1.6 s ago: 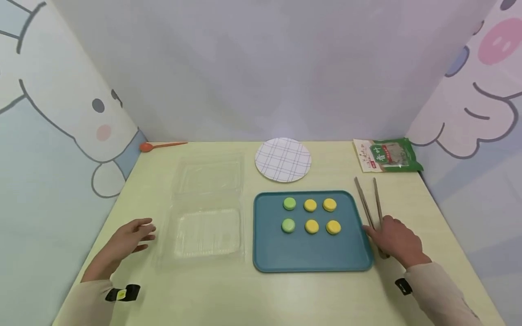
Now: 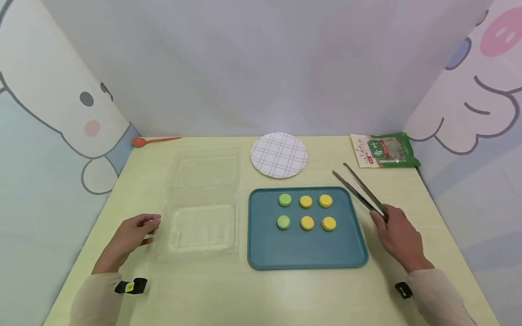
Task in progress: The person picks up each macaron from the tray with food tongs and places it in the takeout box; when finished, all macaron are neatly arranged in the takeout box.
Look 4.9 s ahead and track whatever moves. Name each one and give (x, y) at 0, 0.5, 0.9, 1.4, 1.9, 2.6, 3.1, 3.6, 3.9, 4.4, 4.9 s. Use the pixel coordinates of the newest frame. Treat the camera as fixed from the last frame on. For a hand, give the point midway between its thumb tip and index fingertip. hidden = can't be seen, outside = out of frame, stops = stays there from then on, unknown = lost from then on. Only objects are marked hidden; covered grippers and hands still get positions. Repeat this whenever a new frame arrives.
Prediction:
metal food tongs: (367, 197) (359, 214) (357, 215) (356, 214) (332, 205) (284, 203) (267, 204) (256, 205) (245, 206) stops
yellow macaron: (325, 200) (325, 200) (326, 200) (323, 197) (302, 192) (256, 195) (236, 198) (226, 203) (219, 207) stops
right hand: (381, 215) (377, 229) (376, 230) (375, 228) (354, 220) (306, 210) (285, 210) (273, 210) (260, 209) (253, 205) (254, 203)

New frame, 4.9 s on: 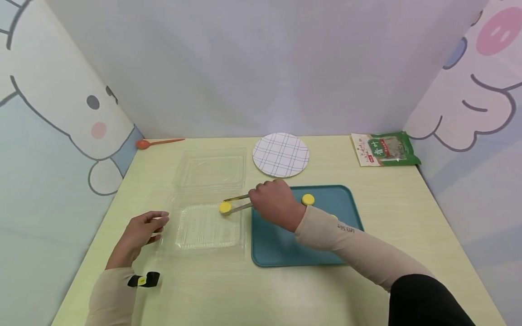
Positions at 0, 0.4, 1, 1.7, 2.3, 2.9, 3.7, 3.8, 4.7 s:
metal food tongs: (247, 201) (248, 203) (252, 202) (284, 203) (316, 206) (334, 210) (337, 211) (337, 211) (307, 199)
yellow macaron: (308, 199) (308, 199) (308, 199) (308, 199) (308, 199) (308, 199) (309, 200) (309, 200) (276, 191)
right hand: (258, 201) (259, 206) (266, 208) (300, 211) (331, 217) (353, 222) (356, 223) (356, 223) (324, 209)

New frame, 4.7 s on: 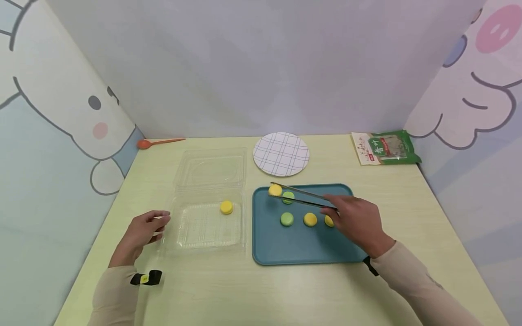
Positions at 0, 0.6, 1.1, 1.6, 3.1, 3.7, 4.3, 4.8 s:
metal food tongs: (307, 197) (274, 204) (260, 215) (250, 224) (250, 223) (279, 211) (303, 212) (324, 219)
yellow macaron: (276, 190) (243, 202) (230, 219) (226, 232) stops
right hand: (324, 207) (293, 211) (278, 219) (265, 228) (263, 226) (294, 218) (319, 221) (342, 232)

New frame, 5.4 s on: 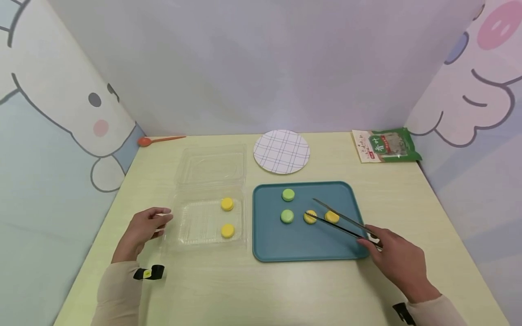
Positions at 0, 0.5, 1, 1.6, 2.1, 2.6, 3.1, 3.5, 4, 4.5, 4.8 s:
metal food tongs: (346, 225) (359, 230) (360, 231) (352, 217) (332, 200) (300, 196) (272, 195) (256, 196) (240, 200) (232, 200) (232, 200)
yellow macaron: (332, 216) (332, 216) (332, 215) (324, 201) (304, 187) (271, 188) (242, 191) (228, 194) (214, 201) (209, 204) (208, 204)
right hand: (366, 240) (379, 246) (383, 248) (372, 230) (352, 212) (317, 207) (287, 202) (270, 203) (252, 205) (243, 205) (242, 205)

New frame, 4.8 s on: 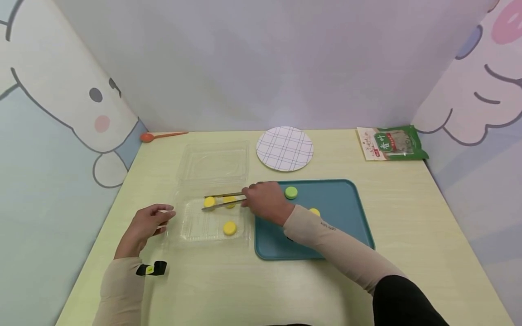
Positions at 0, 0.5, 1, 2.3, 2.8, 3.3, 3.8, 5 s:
metal food tongs: (233, 198) (234, 198) (234, 201) (282, 203) (299, 207) (316, 208) (323, 208) (320, 202)
right hand: (244, 203) (245, 202) (246, 205) (298, 212) (318, 218) (335, 219) (339, 219) (336, 214)

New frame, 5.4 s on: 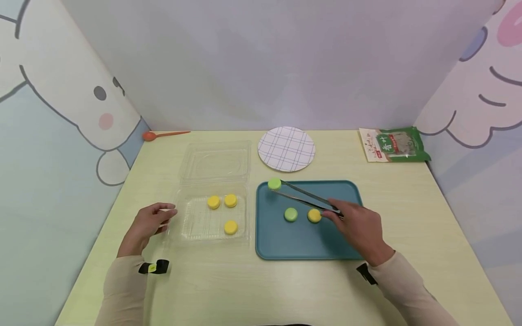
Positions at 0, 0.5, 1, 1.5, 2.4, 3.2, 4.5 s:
metal food tongs: (311, 199) (288, 203) (266, 213) (251, 224) (244, 223) (256, 218) (314, 218)
green macaron: (275, 184) (249, 193) (230, 209) (213, 226) stops
right hand: (327, 210) (303, 213) (283, 222) (262, 230) (255, 229) (271, 225) (331, 229)

